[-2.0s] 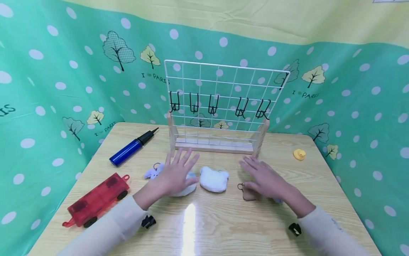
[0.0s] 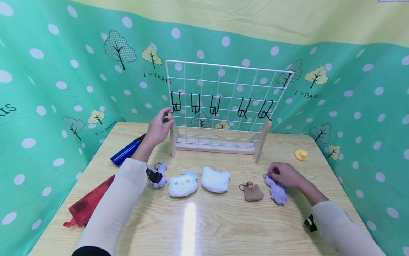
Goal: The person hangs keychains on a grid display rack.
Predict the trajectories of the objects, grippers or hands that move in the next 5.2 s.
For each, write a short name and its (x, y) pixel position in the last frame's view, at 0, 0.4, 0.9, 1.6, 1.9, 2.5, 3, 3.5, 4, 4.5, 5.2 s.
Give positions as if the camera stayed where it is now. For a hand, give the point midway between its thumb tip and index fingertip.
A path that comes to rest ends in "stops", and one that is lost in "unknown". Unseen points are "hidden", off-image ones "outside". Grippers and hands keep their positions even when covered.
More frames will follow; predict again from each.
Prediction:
purple plush bunny keychain: (277, 191) (277, 191) (273, 179) (264, 163) (264, 155) (263, 139) (261, 136) (259, 129) stops
right hand: (269, 176) (272, 174) (276, 163) (274, 150) (273, 141) (273, 124) (271, 121) (272, 130) (263, 151) (253, 168) (250, 184)

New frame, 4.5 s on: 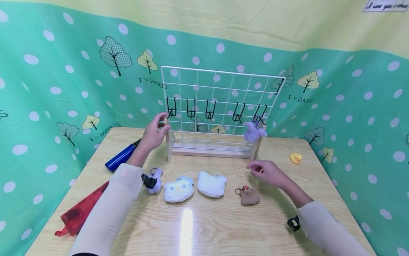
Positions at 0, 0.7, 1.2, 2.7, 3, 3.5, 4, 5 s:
brown plush keychain: (249, 197) (249, 197) (248, 197) (247, 199) (248, 199) (248, 198) (246, 192) (243, 173)
right hand: (248, 172) (246, 188) (245, 189) (241, 189) (241, 190) (244, 189) (243, 181) (245, 165)

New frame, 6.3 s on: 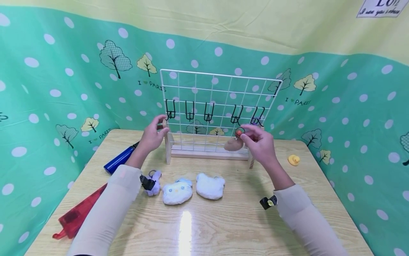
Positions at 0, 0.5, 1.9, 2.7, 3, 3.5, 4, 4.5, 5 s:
brown plush keychain: (234, 144) (233, 139) (232, 134) stops
right hand: (239, 131) (238, 126) (225, 162) (218, 176) (216, 179) (216, 179) (218, 180) (220, 180) (220, 176)

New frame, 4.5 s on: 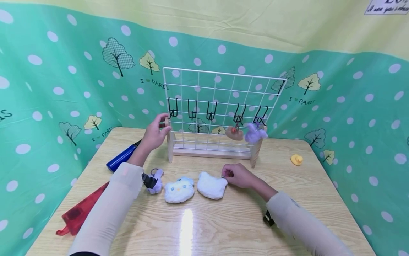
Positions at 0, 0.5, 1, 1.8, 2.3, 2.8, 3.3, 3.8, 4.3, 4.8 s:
white plush cat keychain: (212, 186) (212, 186) (213, 187) (218, 175) (220, 168) (215, 156) (210, 146) (208, 142) stops
right hand: (222, 179) (223, 175) (224, 169) (224, 158) (224, 152) (218, 139) (213, 128) (212, 123) (212, 122) (215, 134)

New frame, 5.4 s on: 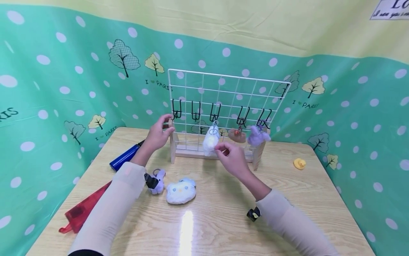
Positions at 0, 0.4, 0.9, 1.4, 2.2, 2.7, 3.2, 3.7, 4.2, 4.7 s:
white plush keychain with blue eyes: (181, 191) (181, 191) (181, 191) (179, 193) (179, 195) (179, 196) (181, 195) (189, 187) (200, 174) (196, 165)
right hand: (213, 151) (203, 163) (186, 174) (183, 181) (180, 184) (186, 183) (192, 177) (196, 171) (198, 162) (195, 150)

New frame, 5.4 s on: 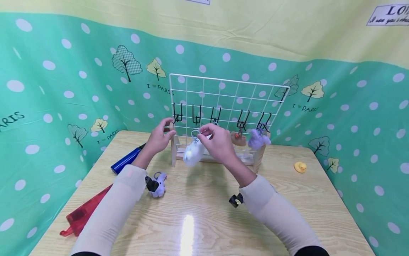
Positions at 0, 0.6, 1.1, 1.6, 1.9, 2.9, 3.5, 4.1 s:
white plush keychain with blue eyes: (193, 153) (191, 148) (191, 147) (189, 144) (192, 140) stops
left hand: (171, 125) (171, 125) (171, 125) (171, 125) (171, 125) (154, 144) (151, 172) (153, 176)
right hand: (196, 134) (196, 128) (197, 127) (196, 130) (196, 135) (244, 145) (270, 130) (266, 131)

